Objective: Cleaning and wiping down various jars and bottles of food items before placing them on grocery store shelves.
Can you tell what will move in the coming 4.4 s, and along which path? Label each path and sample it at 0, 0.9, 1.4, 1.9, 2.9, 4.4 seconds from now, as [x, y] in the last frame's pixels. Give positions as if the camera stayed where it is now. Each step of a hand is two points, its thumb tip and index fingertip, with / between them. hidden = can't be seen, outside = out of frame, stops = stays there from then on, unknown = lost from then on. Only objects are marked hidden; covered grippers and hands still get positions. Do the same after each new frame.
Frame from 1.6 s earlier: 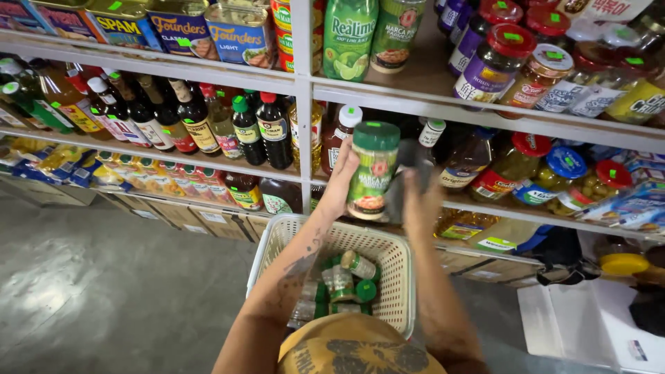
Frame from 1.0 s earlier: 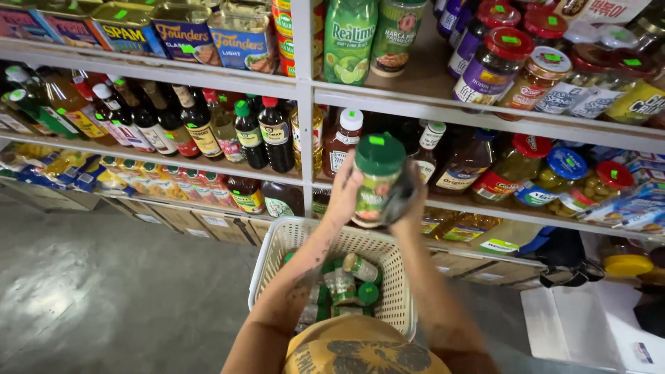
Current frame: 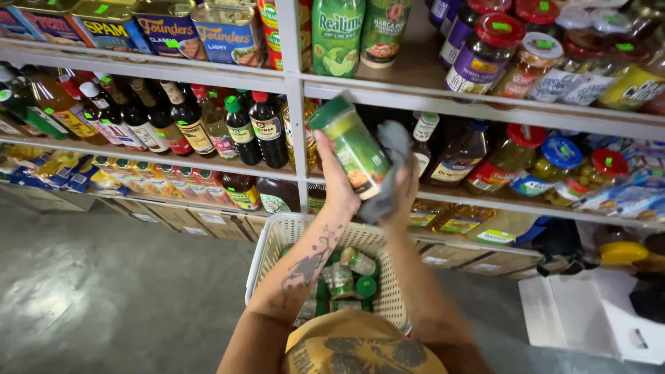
green-labelled Marca Piña jar with dark green lid: [351, 148] [378, 168] [379, 177] [377, 164] [370, 134] [401, 17]
gray cleaning cloth: [391, 171] [411, 186] [415, 190] [393, 207] [369, 183] [420, 111]
left hand: [320, 134]/[343, 127] [378, 162]/[365, 136] [376, 173]/[376, 145] [380, 160]/[372, 139] [348, 125]/[352, 120] [389, 61]/[372, 8]
right hand: [363, 173]/[397, 146] [403, 144]/[399, 132] [407, 148]/[401, 132] [401, 165]/[396, 147] [356, 173]/[392, 137] [387, 74]/[419, 37]

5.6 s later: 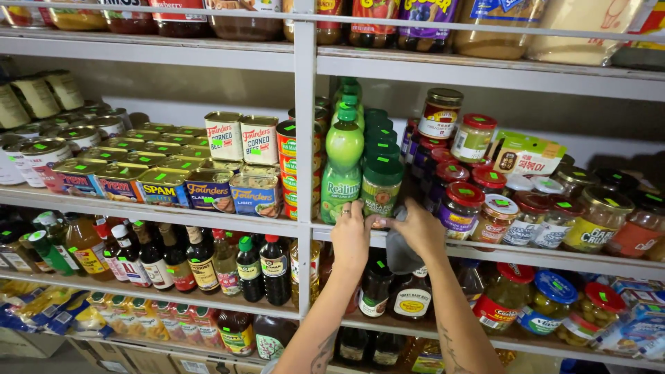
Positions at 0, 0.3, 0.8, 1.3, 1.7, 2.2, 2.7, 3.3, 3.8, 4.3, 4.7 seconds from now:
green-labelled Marca Piña jar with dark green lid: [380, 188] [381, 188] [382, 186] [383, 189] [380, 186] [382, 190] hidden hidden hidden [388, 207] [388, 207]
gray cleaning cloth: [401, 249] [402, 248] [396, 221] [403, 203] [398, 211] [398, 227] [376, 363] outside outside outside [369, 330]
white parmesan shaker with bright green lid: outside outside outside outside outside outside outside outside outside [333, 373] [354, 347]
left hand: [381, 220]/[363, 207] [380, 218]/[363, 211] [380, 217]/[364, 210] [382, 215]/[364, 207] [378, 218]/[362, 210] [374, 220]/[362, 215] outside/[367, 349] outside outside [319, 359]/[345, 363] [357, 331]/[361, 309]
right hand: [382, 224]/[401, 212] [380, 221]/[402, 209] [400, 194]/[404, 184] [392, 157]/[397, 164] [405, 184]/[406, 183] [385, 209]/[403, 210] [377, 350]/[383, 340] outside outside outside [364, 345]/[378, 321]

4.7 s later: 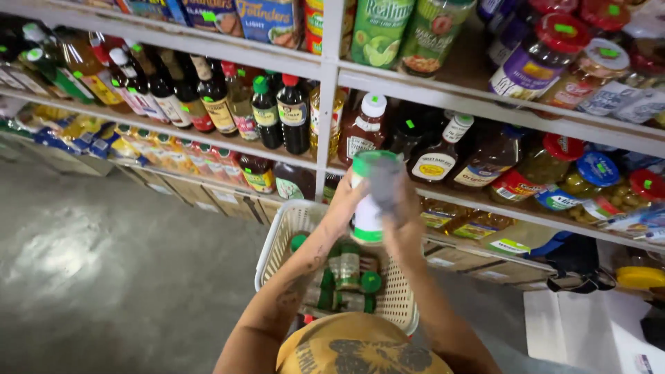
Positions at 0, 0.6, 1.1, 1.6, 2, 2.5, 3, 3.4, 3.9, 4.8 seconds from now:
gray cleaning cloth: [386, 185] [387, 138] [449, 176] [407, 188] [429, 224] [455, 197] [412, 183] [425, 201] [452, 202] [475, 193]
white parmesan shaker with bright green lid: [369, 199] [370, 189] [385, 182] [395, 176] [417, 189] [446, 206] [398, 176] [408, 188] [443, 214] [440, 189]
left hand: [373, 185]/[379, 163] [404, 214]/[394, 161] [405, 189]/[383, 142] [397, 147]/[384, 134] [404, 153]/[390, 144] [424, 177]/[407, 159] [381, 156]/[372, 152] [408, 168]/[385, 146] [450, 242]/[443, 183] [427, 166]/[409, 140]
right hand: [378, 198]/[397, 177] [397, 150]/[403, 146] [449, 194]/[468, 176] [392, 200]/[397, 181] [442, 173]/[429, 168] [465, 184]/[447, 159] [423, 188]/[428, 168] [418, 209]/[428, 188] [464, 186]/[460, 175] [499, 167]/[502, 179]

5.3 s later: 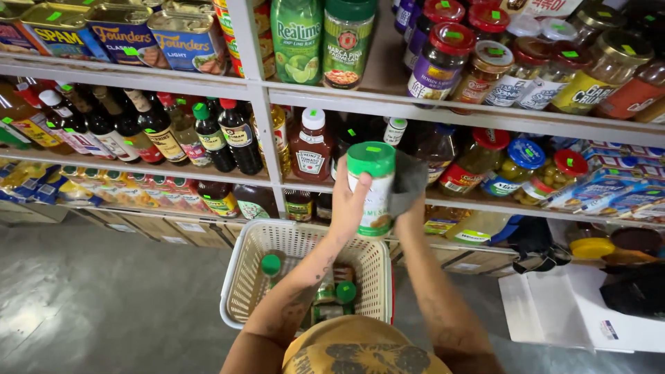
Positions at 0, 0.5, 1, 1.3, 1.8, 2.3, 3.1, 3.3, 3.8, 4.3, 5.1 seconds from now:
gray cleaning cloth: [407, 183] [393, 175] [365, 193] [377, 218] [372, 204] [383, 196] [401, 181] [341, 205] [368, 202] [367, 228] [398, 109]
white parmesan shaker with bright green lid: [371, 189] [360, 181] [364, 195] [343, 176] [332, 168] [355, 185] [359, 185] [350, 171] [357, 162] [351, 177] [402, 47]
left hand: [354, 162]/[341, 142] [353, 158]/[348, 137] [364, 177]/[375, 167] [306, 147]/[343, 149] [302, 168]/[316, 160] [346, 167]/[352, 148] [341, 156]/[359, 143] [355, 166]/[355, 145] [351, 154]/[339, 133] [315, 136]/[355, 146] [409, 80]/[381, 24]
right hand: [421, 174]/[443, 162] [393, 198]/[416, 168] [363, 185]/[388, 146] [360, 202]/[369, 174] [352, 206]/[374, 195] [390, 160]/[383, 140] [345, 182]/[372, 142] [325, 204]/[371, 157] [355, 201]/[381, 168] [347, 218]/[377, 168] [403, 93]/[439, 56]

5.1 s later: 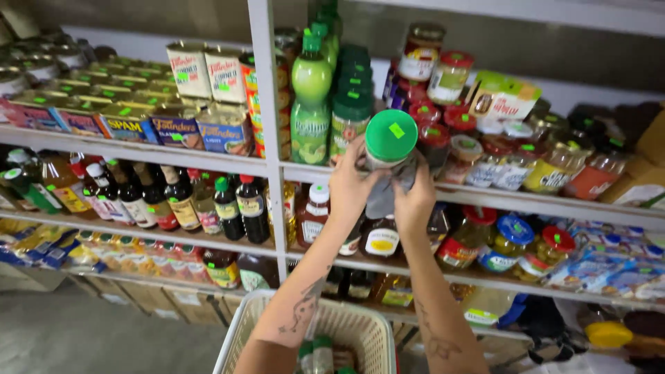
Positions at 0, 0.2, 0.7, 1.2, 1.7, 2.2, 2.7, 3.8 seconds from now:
gray cleaning cloth: [387, 192] [383, 191] [380, 195] [382, 213] [381, 221] [382, 228] [345, 322] outside
white parmesan shaker with bright green lid: [387, 149] [386, 142] [385, 139] [388, 128] [385, 124] [387, 126] hidden hidden
white parmesan shaker with bright green lid: [323, 356] [323, 356] [323, 356] [323, 356] [323, 356] [323, 356] hidden outside
left hand: [393, 172]/[369, 135] [387, 168]/[369, 132] [379, 172]/[370, 149] [379, 170]/[377, 145] [395, 166]/[379, 143] [395, 171]/[379, 151] [353, 331]/[345, 304] outside
right hand: [390, 180]/[416, 155] [387, 178]/[411, 157] [383, 188]/[393, 167] [385, 186]/[390, 164] [388, 174]/[390, 176] [389, 169]/[392, 175] [356, 327]/[349, 320] outside/[330, 372]

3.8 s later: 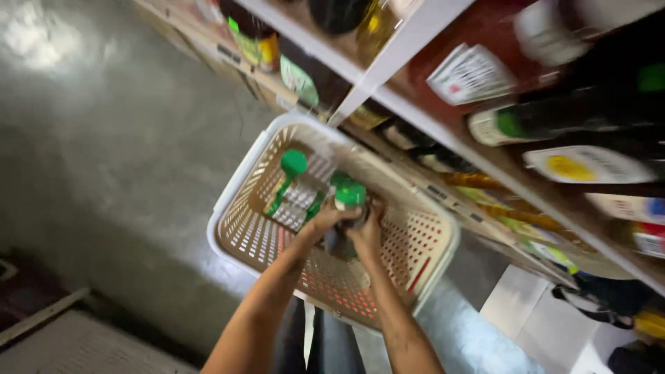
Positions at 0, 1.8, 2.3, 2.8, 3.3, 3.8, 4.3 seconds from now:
gray cleaning cloth: [343, 237] [589, 356] [638, 293] [642, 233] outside outside outside
left hand: [362, 207]/[344, 190] outside outside outside outside outside outside
right hand: [342, 218]/[367, 201] [633, 313]/outside [655, 281]/outside outside/[629, 226] outside outside outside

